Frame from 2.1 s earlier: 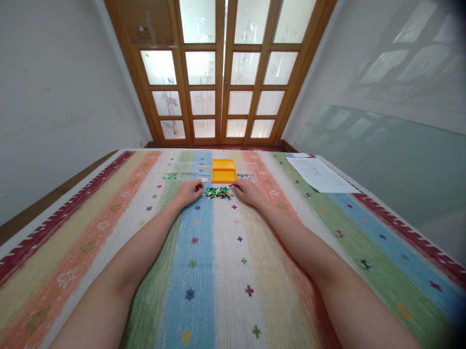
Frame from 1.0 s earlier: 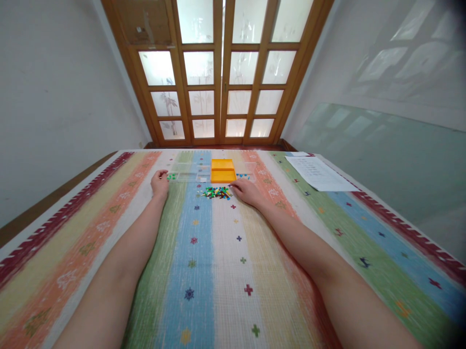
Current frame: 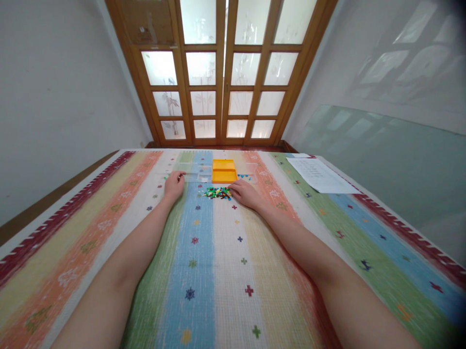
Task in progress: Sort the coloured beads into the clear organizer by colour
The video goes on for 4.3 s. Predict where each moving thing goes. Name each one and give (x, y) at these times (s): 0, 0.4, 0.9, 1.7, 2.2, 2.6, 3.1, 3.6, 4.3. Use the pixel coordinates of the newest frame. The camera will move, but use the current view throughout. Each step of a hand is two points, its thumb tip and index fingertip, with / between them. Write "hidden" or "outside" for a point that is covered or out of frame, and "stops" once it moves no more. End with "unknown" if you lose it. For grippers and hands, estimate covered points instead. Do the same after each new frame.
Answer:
green bead: hidden hidden (208, 192) (202, 182) (177, 169) hidden hidden hidden hidden
blue bead: hidden hidden hidden hidden (229, 193) (229, 192) (228, 192) (239, 177) (248, 174)
left hand: (182, 177)/(186, 175) (206, 190)/(210, 189) (207, 193)/(213, 192) (201, 186)/(207, 183) (176, 175)/(177, 168) unknown
right hand: (231, 192)/(227, 191) (231, 192)/(228, 192) (231, 192)/(228, 192) (228, 200)/(231, 199) (230, 194)/(232, 197) (229, 195)/(230, 197) (229, 194)/(229, 196) (241, 179)/(239, 179) (251, 177)/(248, 173)

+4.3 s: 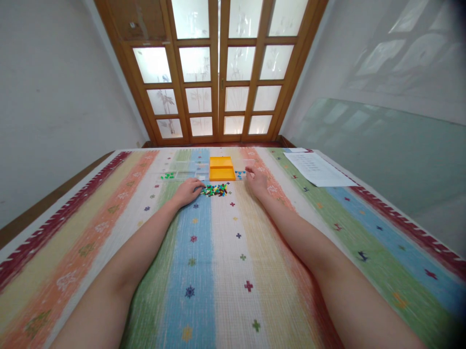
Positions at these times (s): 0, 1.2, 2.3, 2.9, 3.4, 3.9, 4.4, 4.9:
green bead: hidden hidden (201, 185) (192, 177) (182, 174) hidden hidden hidden
black bead: hidden hidden hidden hidden hidden hidden (216, 193) (189, 171)
left hand: (202, 189)/(207, 188) (201, 190)/(205, 190) (201, 188)/(205, 185) (190, 180)/(194, 178) (182, 176)/(184, 174) (216, 193)/(223, 190) (215, 193)/(225, 192) (186, 177)/(191, 172)
right hand: (248, 173)/(246, 169) (237, 179)/(234, 177) (227, 192)/(227, 193) stops

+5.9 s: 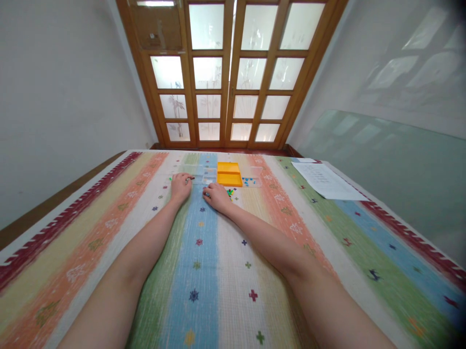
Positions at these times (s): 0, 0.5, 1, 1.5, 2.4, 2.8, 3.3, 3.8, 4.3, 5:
yellow bead: (204, 194) (226, 177) hidden hidden hidden hidden hidden hidden hidden hidden
yellow bead: hidden hidden hidden hidden (205, 197) (205, 196) (205, 197) (229, 176) hidden hidden
left hand: (189, 180)/(193, 179) (197, 184)/(201, 183) (198, 186)/(203, 185) (198, 185)/(202, 185) (199, 186)/(203, 186) stops
right hand: (204, 196)/(204, 195) (226, 177)/(225, 177) (223, 183)/(220, 183) (204, 202)/(203, 199) (208, 200)/(206, 201) (207, 200)/(205, 200) (206, 202)/(206, 202) (229, 178)/(228, 179) (224, 183)/(223, 183) (209, 199)/(208, 199)

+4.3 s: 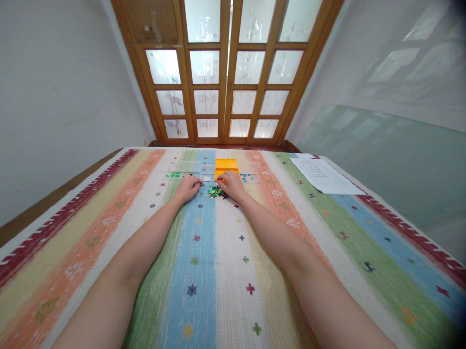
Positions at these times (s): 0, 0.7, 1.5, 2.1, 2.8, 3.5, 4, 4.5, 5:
yellow bead: hidden (207, 194) (230, 174) hidden hidden hidden hidden hidden hidden
black bead: hidden hidden hidden (210, 192) (209, 191) (197, 178) (189, 175) hidden hidden
left hand: (199, 184)/(204, 186) (199, 184)/(203, 185) (207, 191)/(211, 192) (209, 196)/(210, 196) (208, 194)/(210, 194) (196, 179)/(201, 180) (184, 178)/(186, 169) (189, 178)/(193, 174) (193, 180)/(197, 177)
right hand: (222, 179)/(221, 179) (207, 196)/(206, 196) (232, 174)/(231, 175) (223, 178)/(223, 179) (222, 179)/(221, 181) (221, 180)/(220, 182) (220, 181)/(220, 183) (213, 196)/(212, 195) (213, 188)/(213, 187)

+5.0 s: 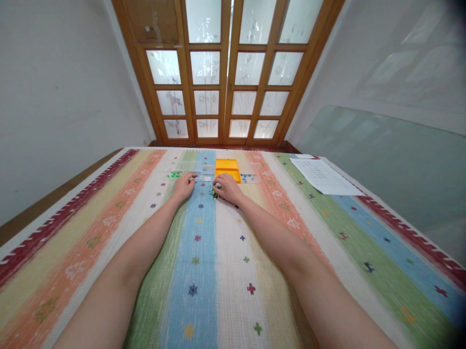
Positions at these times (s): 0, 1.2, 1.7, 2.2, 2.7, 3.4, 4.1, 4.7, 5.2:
green bead: hidden (209, 191) (192, 173) (174, 169) hidden hidden hidden hidden hidden
left hand: (194, 180)/(198, 177) (209, 194)/(210, 194) (192, 176)/(195, 175) (174, 174)/(174, 168) (184, 175)/(186, 172) (190, 179)/(194, 177) stops
right hand: (214, 188)/(214, 187) (225, 178)/(224, 179) (224, 179)/(223, 180) (223, 180)/(223, 181) (217, 191)/(215, 190) (216, 190)/(213, 192) (215, 190)/(212, 192) (208, 196)/(205, 196) (205, 197)/(203, 195)

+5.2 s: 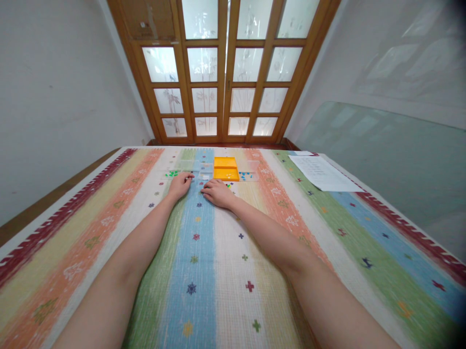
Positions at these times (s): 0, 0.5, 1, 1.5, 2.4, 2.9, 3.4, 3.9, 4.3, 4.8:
yellow bead: hidden hidden (206, 189) (206, 189) (211, 185) (210, 187) (225, 172) hidden hidden hidden
left hand: (190, 179)/(195, 178) (191, 179)/(195, 178) (191, 180)/(195, 178) (191, 180)/(195, 178) (191, 180)/(195, 178) (191, 180)/(195, 179) (196, 182)/(200, 181) (211, 193)/(217, 186) (208, 189)/(215, 187) (204, 186)/(209, 187)
right hand: (204, 196)/(201, 194) (204, 195)/(202, 194) (207, 191)/(207, 193) (207, 192)/(207, 193) (212, 187)/(213, 189) (210, 189)/(212, 191) (226, 174)/(223, 171) (223, 176)/(221, 174) (220, 177)/(218, 178) (212, 188)/(210, 189)

